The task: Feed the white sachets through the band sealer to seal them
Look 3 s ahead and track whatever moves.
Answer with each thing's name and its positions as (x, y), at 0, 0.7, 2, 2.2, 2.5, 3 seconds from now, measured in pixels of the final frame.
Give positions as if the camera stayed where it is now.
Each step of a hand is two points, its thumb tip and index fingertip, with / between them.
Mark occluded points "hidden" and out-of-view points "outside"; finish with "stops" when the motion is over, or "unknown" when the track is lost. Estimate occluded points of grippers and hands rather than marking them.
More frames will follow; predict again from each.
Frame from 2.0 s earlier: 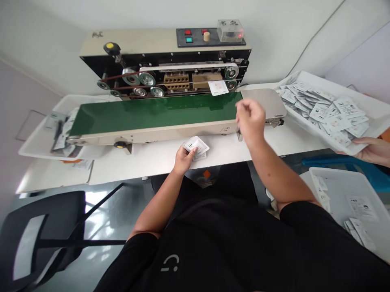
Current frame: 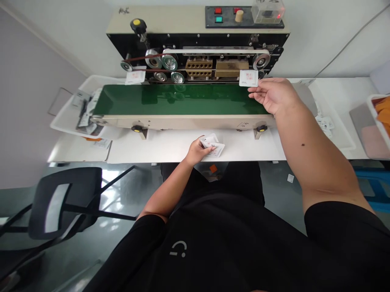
small stack of white sachets: (212, 145) (203, 139) (206, 138) (211, 140) (228, 131) (272, 80)
white sachet: (249, 78) (130, 85) stops
white sachet: hidden (222, 145) (234, 81) stops
left hand: (215, 149)/(209, 145) (210, 143)/(206, 142) (211, 143)/(206, 140) (215, 148)/(211, 144) stops
right hand: (259, 81)/(259, 81) (220, 149)/(221, 149) (243, 117)/(242, 116) (213, 150)/(213, 149) (229, 138)/(230, 141) (279, 89)/(276, 89)

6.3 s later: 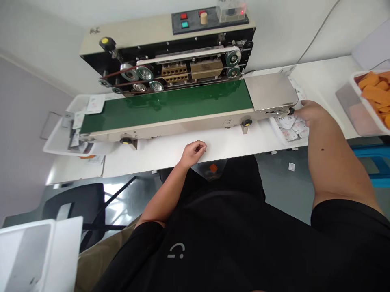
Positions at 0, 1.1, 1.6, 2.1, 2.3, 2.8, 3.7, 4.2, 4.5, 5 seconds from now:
bunch of white sachets: hidden hidden (329, 101) (244, 128) (209, 139) (206, 141) (203, 141) (202, 140) (201, 144) (199, 142)
white sachet: hidden hidden hidden hidden hidden hidden hidden (211, 136) (209, 135) (247, 95)
left hand: (205, 147)/(205, 149) (205, 148)/(206, 149) (206, 148)/(206, 150) (208, 151)/(206, 145) (207, 153)/(197, 134) (207, 148)/(203, 137) (206, 148)/(198, 137) (205, 150)/(197, 138) (206, 149)/(199, 138) (203, 148)/(195, 138)

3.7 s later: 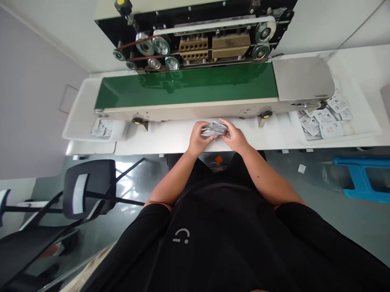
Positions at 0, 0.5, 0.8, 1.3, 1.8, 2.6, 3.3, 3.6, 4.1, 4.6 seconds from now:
white sachet: hidden (222, 125) (221, 124) (273, 80) (274, 51) (224, 57) stops
white sachet: hidden hidden hidden hidden hidden hidden (223, 124) (252, 99) (277, 44) (160, 59)
left hand: (218, 137)/(210, 125) (216, 138)/(208, 126) (217, 138)/(211, 125) (214, 136)/(206, 125) (213, 136)/(207, 125) (213, 138)/(207, 124) (213, 136)/(205, 121) stops
right hand: (219, 137)/(218, 121) (220, 135)/(218, 122) (222, 133)/(220, 123) (282, 81)/(279, 85) (281, 60)/(282, 53) (221, 132)/(217, 131) (228, 128)/(225, 130) (256, 108)/(252, 111) (282, 60)/(282, 60) unknown

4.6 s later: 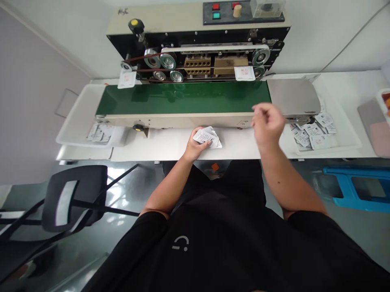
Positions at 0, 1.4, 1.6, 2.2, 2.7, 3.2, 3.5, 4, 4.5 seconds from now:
white sachet: hidden (224, 135) (222, 134) (272, 99) (277, 82) (255, 76) (134, 83) stops
left hand: (211, 143)/(203, 130) (215, 146)/(211, 135) (215, 146)/(211, 135) (214, 145)/(209, 136) (213, 145)/(209, 136) (213, 145)/(209, 136) (212, 144)/(207, 135) (209, 144)/(204, 130) (208, 140)/(204, 130)

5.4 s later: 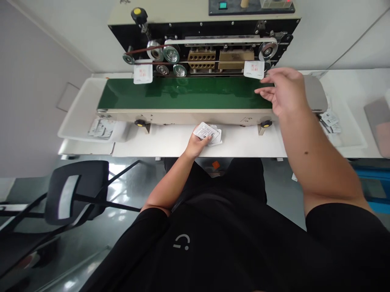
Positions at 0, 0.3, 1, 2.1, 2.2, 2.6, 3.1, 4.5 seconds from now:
white sachet: hidden hidden hidden (242, 127) (261, 116) (292, 68) (254, 69) (179, 69)
left hand: (211, 137)/(207, 127) (211, 138)/(206, 128) (214, 141)/(211, 124) (211, 137)/(212, 131) (211, 138)/(212, 131) (213, 139)/(215, 133) (213, 139)/(214, 132) (208, 134)/(208, 128)
right hand: (269, 78)/(266, 77) (225, 135)/(225, 130) (223, 137)/(220, 136) (251, 129)/(249, 127) (272, 116)/(268, 116) (297, 76)/(300, 71) (265, 66)/(264, 71) (268, 100)/(262, 107)

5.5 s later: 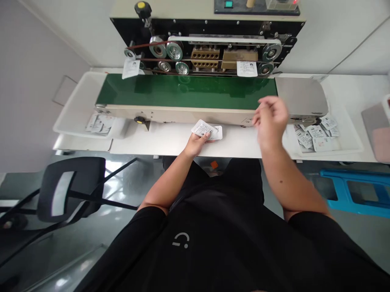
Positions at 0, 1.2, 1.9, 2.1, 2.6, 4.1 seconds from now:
bunch of white sachets: (207, 131) (207, 131) (205, 131) (211, 130) (221, 141) (269, 69)
white sachet: hidden (298, 78) (247, 69) stops
left hand: (209, 134)/(211, 128) (209, 134)/(214, 132) (210, 135)/(213, 137) (213, 137)/(214, 134) (215, 140)/(218, 137) (214, 139)/(216, 137)
right hand: (258, 101)/(257, 101) (287, 86)/(292, 78) (268, 69)/(267, 72) (247, 111)/(246, 112) (229, 144)/(226, 143) (274, 84)/(287, 70)

